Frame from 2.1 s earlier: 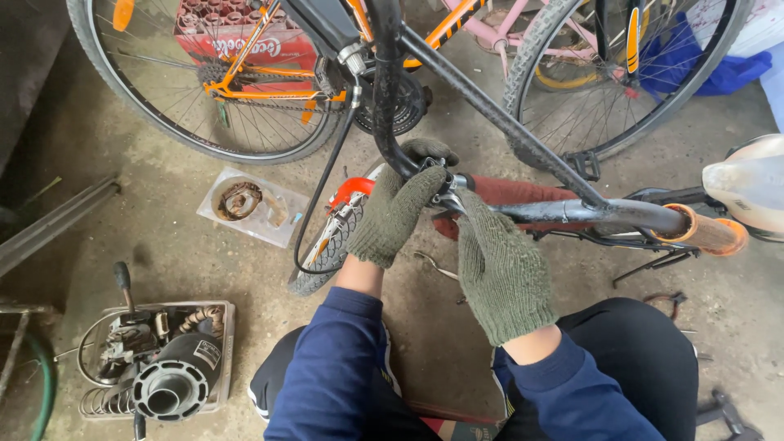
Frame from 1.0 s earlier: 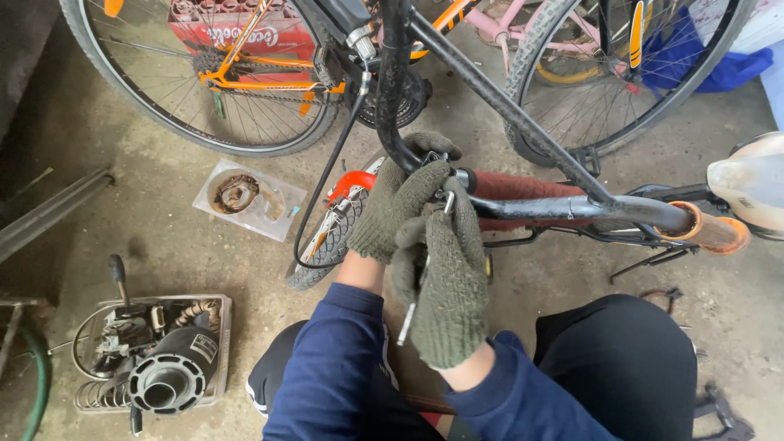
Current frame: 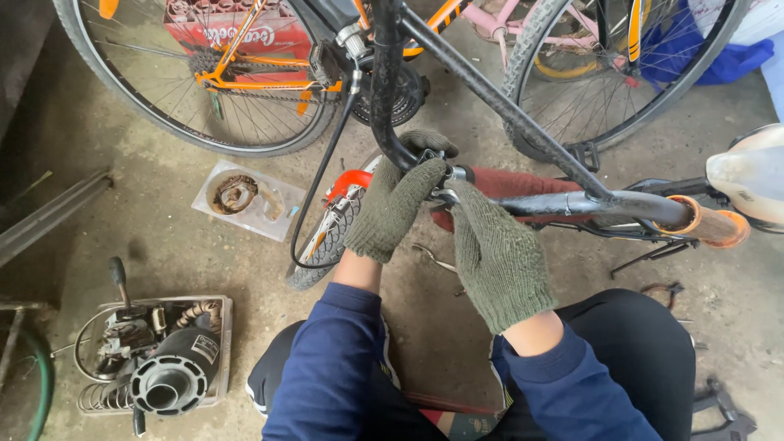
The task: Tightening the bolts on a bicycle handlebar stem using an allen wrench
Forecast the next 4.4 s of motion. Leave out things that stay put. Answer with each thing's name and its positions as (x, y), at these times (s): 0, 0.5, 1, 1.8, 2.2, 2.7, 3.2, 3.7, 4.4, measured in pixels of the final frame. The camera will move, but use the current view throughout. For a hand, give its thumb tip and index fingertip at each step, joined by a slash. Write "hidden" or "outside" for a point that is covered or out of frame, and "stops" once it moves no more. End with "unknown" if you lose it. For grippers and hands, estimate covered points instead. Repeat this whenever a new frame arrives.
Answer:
silver allen wrench: (450, 197) (442, 193) (448, 255) (438, 251) (453, 196) (449, 192) (432, 260) (442, 264) (332, 170)
left hand: (441, 165)/(441, 146) (449, 165)/(445, 141) (453, 154)/(439, 128) (438, 160)/(439, 137) (447, 167)/(443, 143) (446, 164)/(444, 139) (427, 149)/(430, 129) (437, 161)/(441, 143) (434, 166)/(444, 144)
right hand: (452, 228)/(459, 200) (461, 228)/(457, 185) (463, 222)/(441, 211) (448, 212)/(457, 185) (461, 228)/(465, 192) (442, 218)/(447, 188) (435, 207)/(440, 181) (468, 248)/(465, 220) (380, 224)/(345, 196)

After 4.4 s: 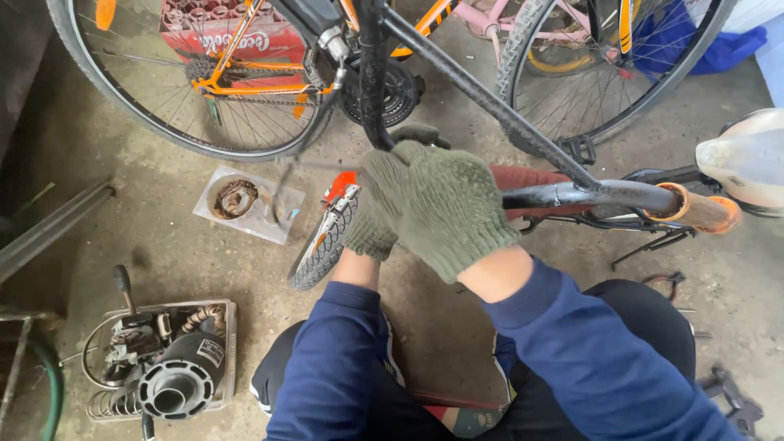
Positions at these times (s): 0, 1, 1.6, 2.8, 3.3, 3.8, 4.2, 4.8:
silver allen wrench: (325, 167) (553, 228) (531, 166) (529, 164) (650, 256) (576, 318) (530, 322) (531, 267)
left hand: (428, 161)/(438, 139) (431, 161)/(424, 118) (431, 172)/(416, 125) (442, 150)/(433, 153) (443, 154)/(434, 156) (436, 156)/(430, 163) (439, 154)/(432, 157) (434, 156)/(426, 156)
right hand: (375, 220)/(339, 192) (507, 155)/(557, 98) (526, 125)/(534, 108) (547, 138)/(554, 119) (607, 214)/(626, 155) (545, 281)/(538, 253) (533, 328)/(505, 296) (526, 284)/(517, 255)

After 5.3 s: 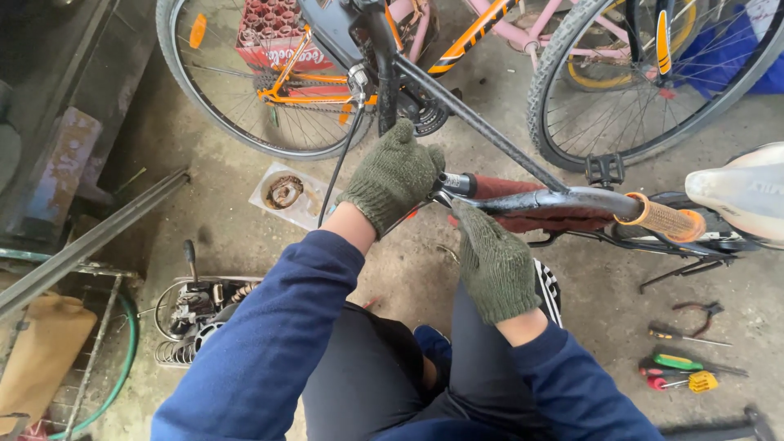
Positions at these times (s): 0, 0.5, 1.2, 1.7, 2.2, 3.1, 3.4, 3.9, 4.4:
silver allen wrench: (451, 206) (446, 205) (443, 194) (444, 207) (438, 221) (428, 242) (415, 229) (596, 212) (532, 202)
left hand: (421, 161)/(419, 164) (427, 169)/(420, 171) (432, 167)/(424, 166) (429, 161)/(421, 169) (422, 157)/(423, 162) (423, 155)/(417, 160) (423, 159)/(420, 163) (427, 157)/(428, 159) (428, 155)/(440, 150)
right hand: (454, 228)/(455, 212) (464, 237)/(457, 209) (458, 231)/(458, 213) (431, 243)/(438, 222) (430, 241)/(434, 199) (412, 244)/(406, 225) (397, 256)/(392, 240) (531, 200)/(549, 191) (473, 193)/(475, 186)

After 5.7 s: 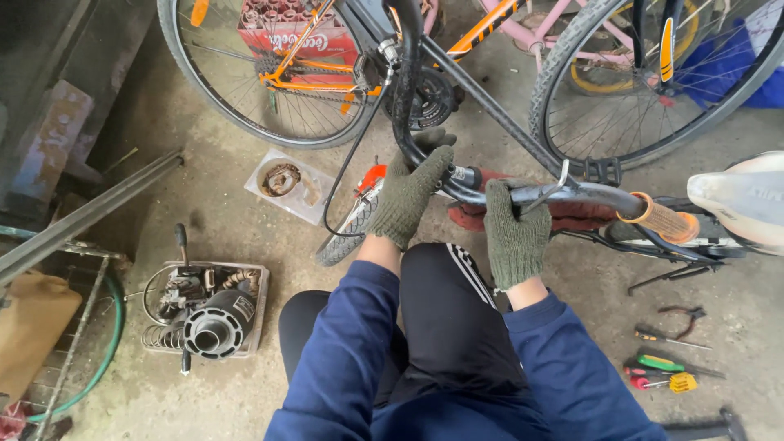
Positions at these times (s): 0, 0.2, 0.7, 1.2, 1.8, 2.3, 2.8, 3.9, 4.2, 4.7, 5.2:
silver allen wrench: (548, 194) (545, 194) (541, 190) (540, 228) (461, 196) (461, 197) (440, 209) (464, 199) (457, 192) (417, 236) (459, 204)
left hand: (448, 152)/(440, 133) (451, 150)/(446, 137) (436, 135)/(446, 141) (434, 139)/(445, 141) (438, 138)/(441, 137) (437, 140)/(441, 139) (440, 140)/(442, 136) (442, 138)/(441, 134) stops
right hand: (491, 179)/(502, 179) (490, 181)/(501, 181) (490, 176)/(503, 178) (520, 265)/(524, 250) (472, 223)/(470, 201) (472, 232)/(475, 204) (433, 224)/(428, 212) (471, 229)/(471, 201) (476, 223)/(470, 190) (439, 220)/(419, 217) (455, 224)/(453, 206)

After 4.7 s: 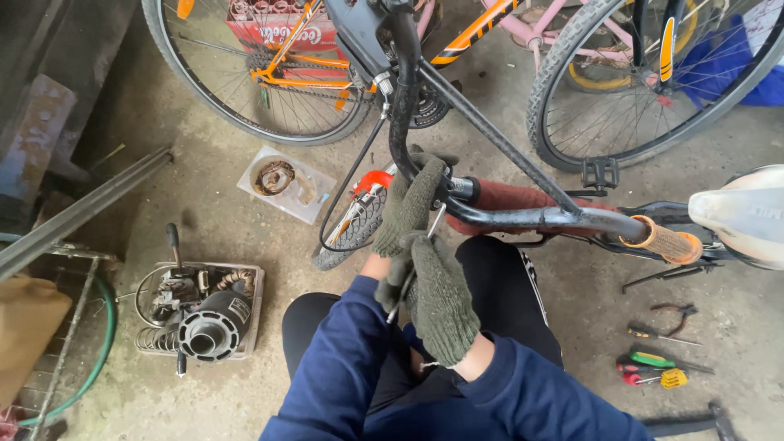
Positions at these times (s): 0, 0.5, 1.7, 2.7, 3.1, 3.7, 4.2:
silver allen wrench: (419, 258) (462, 230) (462, 218) (461, 262) (420, 259) (441, 241) (471, 227)
left hand: (447, 160)/(442, 154) (446, 158)/(442, 151) (441, 169)/(443, 165) (439, 169)/(446, 172) (438, 169)/(445, 173) (444, 161)/(441, 155) (443, 166)/(444, 161)
right hand: (441, 243)/(420, 238) (458, 252)/(456, 232) (482, 244)/(476, 212) (462, 324)/(446, 314) (389, 303)/(384, 315) (435, 273)/(425, 262) (482, 258)/(475, 240)

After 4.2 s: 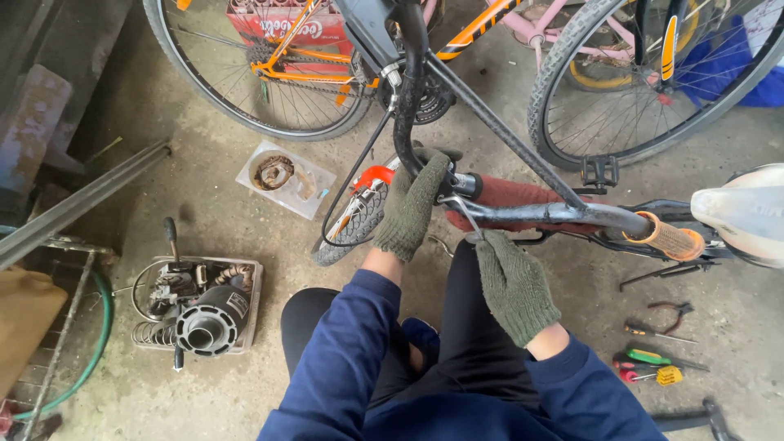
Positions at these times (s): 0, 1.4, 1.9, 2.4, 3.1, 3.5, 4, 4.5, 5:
silver allen wrench: (472, 222) (417, 248) (424, 243) (473, 221) (467, 219) (466, 217) (473, 220) (485, 229) (472, 217)
right hand: (482, 253)/(476, 235) (406, 251)/(388, 266) (408, 266)/(389, 264) (477, 255)/(478, 231) (479, 253)/(479, 220) (477, 248)/(484, 232) (489, 246)/(495, 232) (497, 264)/(495, 233) (490, 253)/(482, 217)

